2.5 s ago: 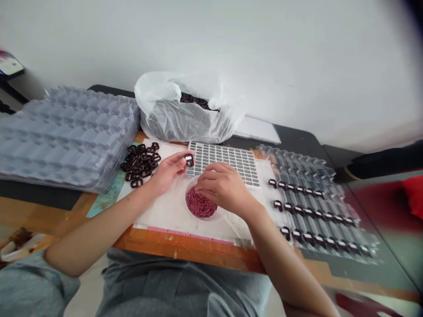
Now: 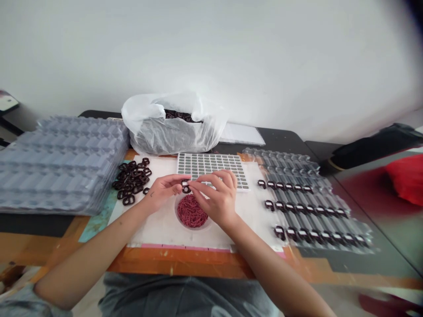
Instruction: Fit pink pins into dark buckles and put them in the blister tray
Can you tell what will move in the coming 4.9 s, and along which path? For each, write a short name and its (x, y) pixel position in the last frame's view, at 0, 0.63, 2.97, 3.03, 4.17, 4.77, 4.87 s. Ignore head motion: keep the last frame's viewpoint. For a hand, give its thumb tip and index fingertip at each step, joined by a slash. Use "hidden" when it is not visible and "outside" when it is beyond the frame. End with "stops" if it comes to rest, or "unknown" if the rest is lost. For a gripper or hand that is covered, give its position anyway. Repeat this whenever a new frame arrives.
dark buckle: (186, 186) (184, 185) (329, 191) (328, 191) (316, 190) stops
dark buckle: hidden hidden hidden hidden (165, 171) (161, 163) (160, 162)
left hand: (184, 186)/(189, 177) (182, 185)/(188, 176) (148, 159)/(149, 164) (147, 158)/(149, 162) (160, 168)/(166, 163) (156, 163)/(166, 156) (156, 162)/(165, 155)
right hand: (193, 185)/(189, 185) (199, 187)/(187, 183) (340, 202)/(324, 194) (340, 201)/(325, 194) (165, 175)/(166, 172) (195, 150)/(193, 151) (200, 152)/(196, 154)

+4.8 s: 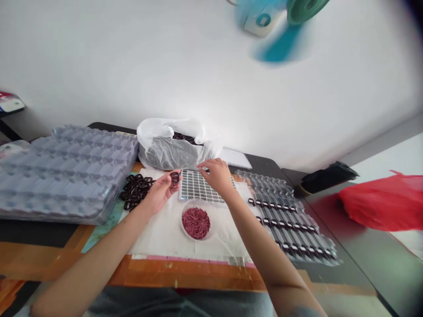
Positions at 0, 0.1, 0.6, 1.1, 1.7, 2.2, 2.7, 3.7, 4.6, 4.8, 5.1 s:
dark buckle: (174, 177) (174, 176) (175, 178) (179, 182) (180, 182) (180, 183) (180, 183) (180, 182) (179, 180) (179, 180) (182, 184)
left hand: (172, 177)/(178, 172) (172, 176)/(177, 170) (173, 176)/(179, 172) (177, 179)/(182, 178) (176, 179)/(181, 180) (177, 179)/(181, 180) (177, 179)/(182, 180) (176, 179)/(181, 180) (176, 178)/(180, 177) (177, 179)/(181, 177) (179, 182)/(184, 179)
right hand: (200, 168)/(197, 169) (202, 170)/(199, 172) (198, 171)/(196, 172) (184, 180)/(181, 180) (182, 179)/(180, 180) (182, 179)/(179, 180) (183, 179)/(181, 179) (182, 178)/(180, 179) (197, 216)/(196, 219) (199, 215)/(197, 220) (199, 212)/(197, 214)

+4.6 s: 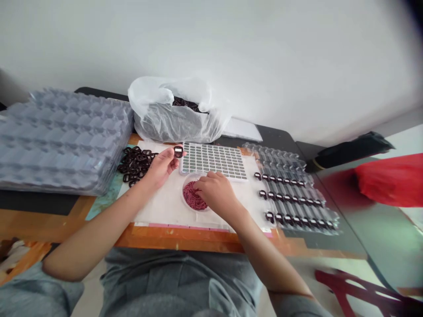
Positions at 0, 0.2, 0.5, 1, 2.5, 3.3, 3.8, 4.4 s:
dark buckle: (178, 151) (179, 152) (183, 155) (194, 165) (202, 174) (203, 175) (201, 172) (198, 170)
left hand: (176, 150)/(181, 149) (177, 151)/(182, 149) (179, 153)/(185, 151) (189, 163)/(193, 159) (195, 172)/(198, 169) (198, 173)/(200, 169) (194, 169)/(198, 166) (192, 169)/(191, 163)
right hand: (199, 189)/(197, 192) (201, 188)/(199, 192) (201, 186)/(199, 187) (204, 173)/(199, 174) (205, 173)/(203, 166) (207, 172)/(205, 169) (209, 176)/(201, 170) (199, 178)/(195, 174)

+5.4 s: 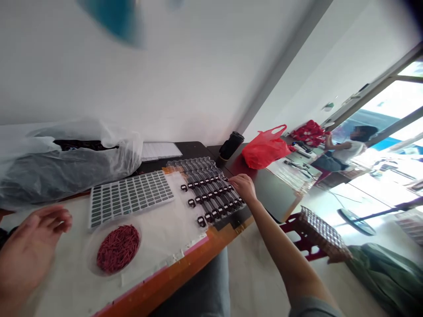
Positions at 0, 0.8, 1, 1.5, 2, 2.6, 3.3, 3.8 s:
dark buckle: (226, 180) (226, 178) (226, 178) (221, 180) (213, 182) stops
dark buckle: hidden hidden hidden hidden (42, 216) (71, 213) (85, 216) (90, 217)
right hand: (232, 181)/(229, 182) (228, 180)/(224, 179) (229, 180)/(225, 180) (198, 178)/(192, 178) (143, 185)/(140, 185) (124, 181)/(123, 183) (87, 210)/(83, 212) (92, 210)/(89, 214)

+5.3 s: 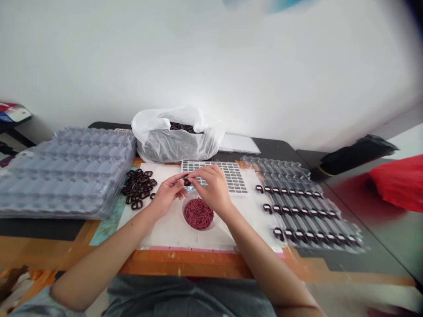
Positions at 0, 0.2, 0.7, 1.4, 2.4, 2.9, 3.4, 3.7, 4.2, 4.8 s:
dark buckle: (187, 180) (188, 181) (188, 181) (185, 179) (184, 178) (187, 180) (192, 186) (192, 187) (193, 188) (189, 184)
left hand: (185, 180)/(189, 174) (185, 180)/(189, 174) (185, 179)/(190, 174) (181, 177)/(186, 173) (182, 177)/(185, 172) (185, 180)/(188, 173) (191, 186)/(194, 180) (191, 186)/(193, 180) (192, 188)/(195, 181) (186, 185)/(190, 179)
right hand: (190, 177)/(189, 179) (192, 176)/(189, 178) (192, 177)/(190, 179) (190, 179)/(185, 177) (200, 203)/(200, 210) (201, 189)/(197, 192) (199, 185)/(195, 188) (200, 186)/(194, 187) (198, 184)/(195, 188) (202, 185)/(195, 183)

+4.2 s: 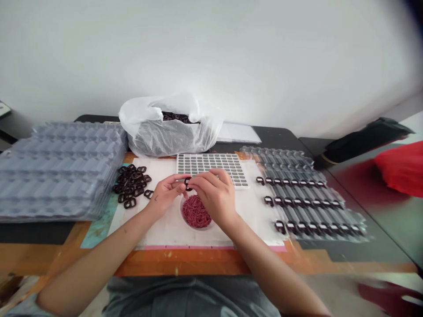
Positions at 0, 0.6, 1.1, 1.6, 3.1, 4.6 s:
dark buckle: (188, 184) (184, 180) (184, 181) (210, 174) (256, 163) (253, 165)
left hand: (187, 185)/(191, 176) (180, 182)/(185, 174) (182, 183)/(184, 175) (172, 166)/(177, 168) (159, 164)/(167, 171) (167, 164)/(172, 160)
right hand: (193, 180)/(190, 184) (197, 181)/(190, 179) (190, 185)/(188, 180) (219, 181)/(213, 180) (257, 165)/(253, 164) (208, 153)/(207, 156)

